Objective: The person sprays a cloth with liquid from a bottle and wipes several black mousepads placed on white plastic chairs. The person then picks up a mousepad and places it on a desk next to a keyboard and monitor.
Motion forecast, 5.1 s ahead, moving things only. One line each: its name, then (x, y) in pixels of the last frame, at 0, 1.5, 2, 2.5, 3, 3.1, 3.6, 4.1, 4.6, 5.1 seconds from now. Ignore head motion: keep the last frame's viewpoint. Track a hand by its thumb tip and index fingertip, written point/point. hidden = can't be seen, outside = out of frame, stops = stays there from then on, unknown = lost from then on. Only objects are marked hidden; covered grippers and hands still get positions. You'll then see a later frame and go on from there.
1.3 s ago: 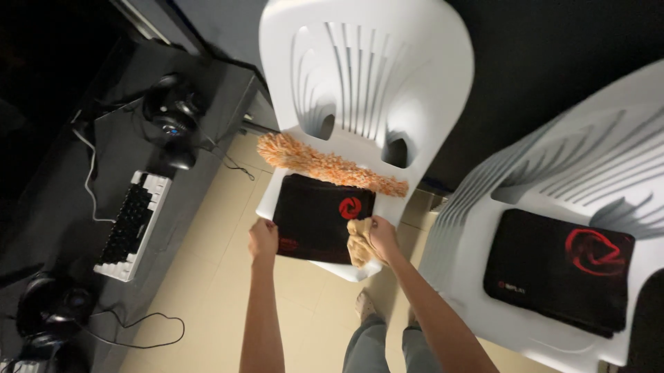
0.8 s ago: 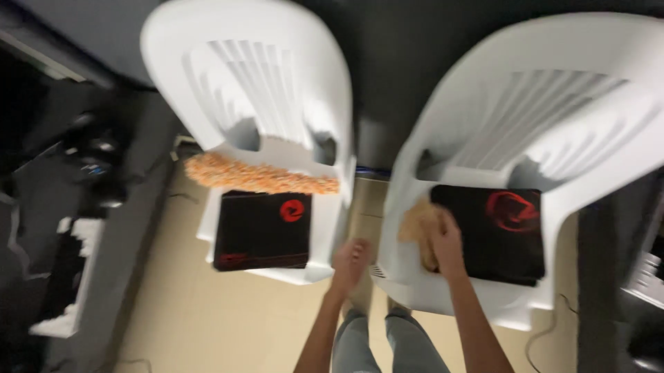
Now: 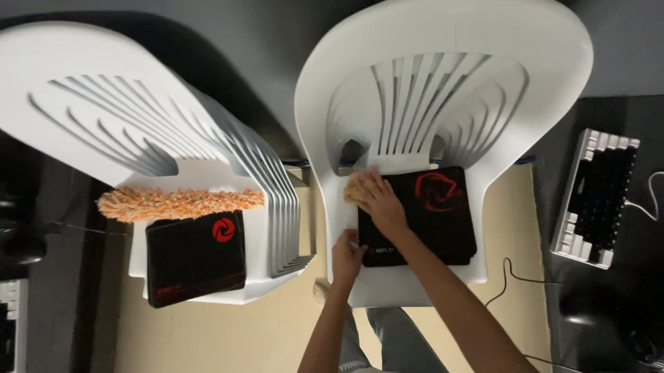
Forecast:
tan cloth: (359, 188) (444, 225) (461, 223) (458, 229) (458, 231) (460, 234) (377, 292) (261, 284) (251, 259) (356, 244)
black mousepad with large red swirl: (416, 217) (416, 217) (416, 217) (416, 217) (412, 216) (412, 216) (338, 262) (189, 275) (188, 259) (194, 260)
left hand: (366, 249)/(357, 236) (365, 249)/(358, 236) (375, 248)/(362, 231) (374, 234)/(359, 227) (388, 235)/(373, 228) (383, 232)/(367, 221) (333, 267)/(335, 248) (153, 302)/(148, 287) (157, 293)/(139, 281) (277, 272)/(279, 261)
right hand: (364, 202)/(361, 179) (453, 240)/(448, 220) (460, 238)/(469, 217) (459, 245)/(461, 222) (459, 248)/(461, 225) (462, 249)/(464, 227) (372, 264)/(362, 264) (251, 260)/(250, 255) (246, 235)/(247, 232) (375, 236)/(368, 225)

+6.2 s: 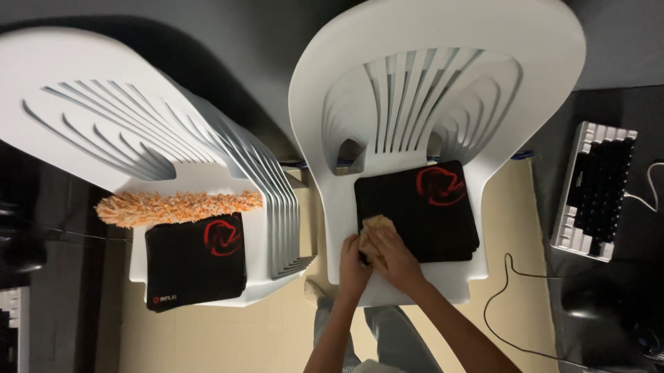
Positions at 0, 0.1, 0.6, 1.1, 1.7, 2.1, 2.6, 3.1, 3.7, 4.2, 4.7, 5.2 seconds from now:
tan cloth: (376, 232) (369, 212) (372, 220) (457, 180) (448, 199) (431, 214) (376, 209) (472, 231) (467, 239) stops
left hand: (370, 263)/(364, 235) (373, 261)/(363, 238) (379, 263)/(367, 237) (372, 235)/(363, 224) (371, 236)/(361, 223) (371, 237)/(361, 224) (370, 240)/(360, 220) (377, 240)/(365, 223) (376, 233)/(360, 222) (382, 223)/(378, 223) (380, 233)/(365, 222) (375, 233)/(362, 222)
right hand: (374, 257)/(369, 230) (368, 230)/(365, 211) (372, 243)/(369, 221) (383, 211)/(382, 191) (436, 224)/(456, 196) (425, 224)/(428, 199) (376, 231)/(371, 218) (467, 241)/(476, 221) (462, 250)/(470, 230) (463, 251)/(472, 229) (461, 253)/(472, 230) (461, 247)/(468, 231)

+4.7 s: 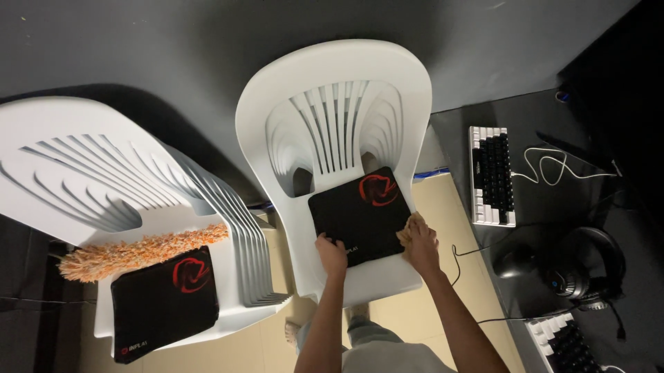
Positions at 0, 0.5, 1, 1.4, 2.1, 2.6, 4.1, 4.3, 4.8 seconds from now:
tan cloth: (409, 231) (409, 231) (409, 231) (387, 244) (236, 306) (209, 319) (336, 245) (328, 226) (367, 189)
black mousepad with large red swirl: (362, 218) (362, 218) (361, 217) (329, 225) (168, 305) (152, 310) (167, 306) stops
left hand: (337, 240)/(323, 233) (334, 242)/(321, 235) (358, 239)/(343, 239) (311, 246)/(310, 237) (151, 337)/(133, 333) (128, 348)/(111, 343) (326, 260)/(318, 242) (331, 254)/(315, 231) (331, 257)/(318, 225)
right hand: (408, 244)/(411, 221) (406, 238)/(408, 223) (409, 244)/(410, 220) (396, 235)/(392, 227) (237, 290)/(238, 285) (213, 308)/(206, 302) (344, 267)/(339, 244) (333, 241)/(327, 220) (354, 201)/(353, 189)

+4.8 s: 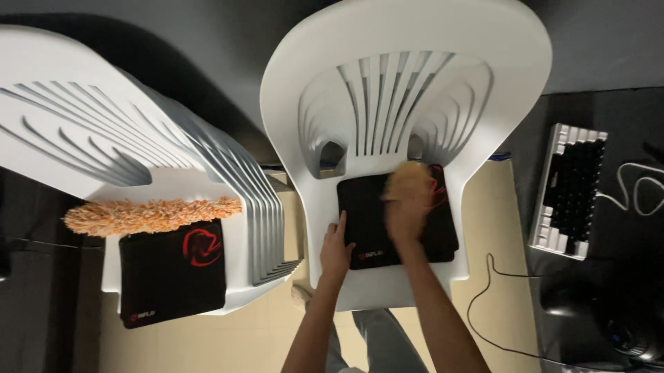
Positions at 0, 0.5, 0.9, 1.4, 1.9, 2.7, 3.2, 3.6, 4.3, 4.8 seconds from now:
tan cloth: (409, 181) (428, 172) (401, 203) (356, 233) (358, 229) (448, 229) stops
left hand: (352, 248)/(343, 212) (350, 249)/(342, 212) (351, 249)/(343, 211) (341, 246)/(343, 212) (344, 239)/(341, 212) (367, 234)/(364, 237) (368, 234)/(345, 222) (363, 224)/(345, 221) (375, 238)/(345, 220) (362, 223)/(348, 220)
right hand: (390, 193)/(392, 179) (423, 187)/(426, 166) (391, 223)/(384, 203) (358, 240)/(361, 221) (363, 244)/(363, 229) (444, 247)/(445, 226) (442, 254)/(440, 233) stops

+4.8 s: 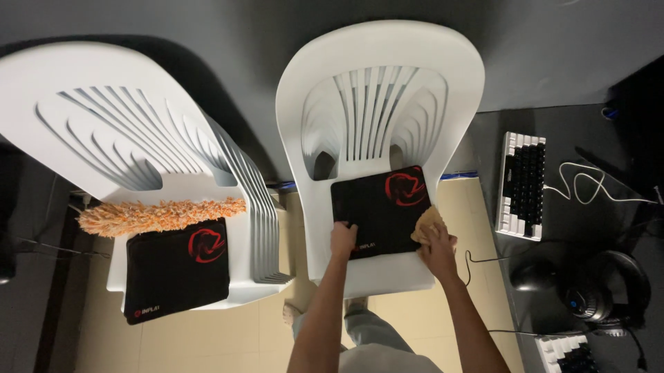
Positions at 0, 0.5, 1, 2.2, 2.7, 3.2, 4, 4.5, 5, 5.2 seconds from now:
tan cloth: (427, 225) (427, 224) (334, 263) (300, 243) (348, 235) (345, 203) (403, 180) (415, 176) (411, 208) (398, 211)
black mousepad with large red swirl: (383, 212) (391, 210) (297, 240) (175, 277) stops
left hand: (354, 224)/(342, 222) (356, 227)/(351, 221) (266, 251)/(274, 238) (204, 276)/(204, 269) (343, 249)/(337, 231) (343, 241)/(335, 226) (345, 239)/(339, 212) stops
right hand: (423, 246)/(420, 226) (424, 242)/(423, 226) (327, 241)/(323, 233) (309, 224)/(298, 232) (348, 250)/(350, 231) (351, 224)/(349, 203) (384, 187)/(392, 169) (412, 191)/(414, 170) (406, 222)/(405, 205) (392, 216)/(396, 202)

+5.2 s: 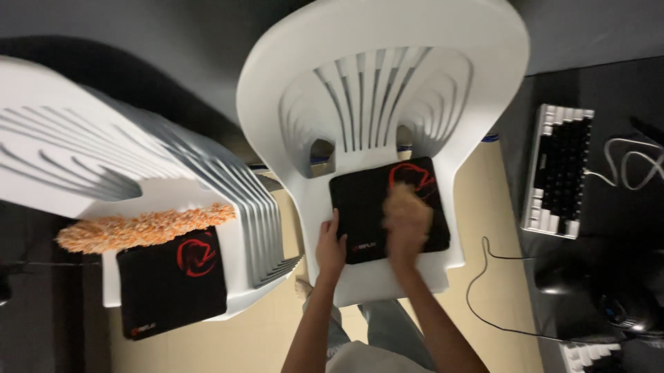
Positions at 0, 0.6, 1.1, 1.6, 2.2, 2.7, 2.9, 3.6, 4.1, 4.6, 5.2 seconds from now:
tan cloth: (405, 206) (428, 205) (441, 214) (442, 224) (351, 271) (233, 297) (227, 292) (228, 283) (309, 234) (331, 223) (335, 218)
black mousepad with large red swirl: (389, 210) (389, 210) (389, 210) (386, 211) (292, 247) (149, 289) (150, 287) (164, 282) stops
left hand: (344, 237)/(335, 208) (344, 238)/(335, 214) (352, 239)/(340, 221) (355, 229)/(347, 226) (271, 271)/(277, 244) (101, 331)/(121, 294) (91, 326)/(99, 304) (126, 312)/(115, 307) (256, 271)/(256, 263) (333, 255)/(323, 243) (334, 255)/(320, 233)
right hand: (398, 212)/(403, 195) (429, 232)/(424, 208) (431, 240)/(437, 213) (431, 243)/(435, 223) (349, 244)/(341, 239) (218, 277)/(208, 283) (220, 269)/(219, 268) (219, 262)/(220, 259) (308, 230)/(309, 214) (339, 239)/(332, 222) (338, 233)/(337, 215)

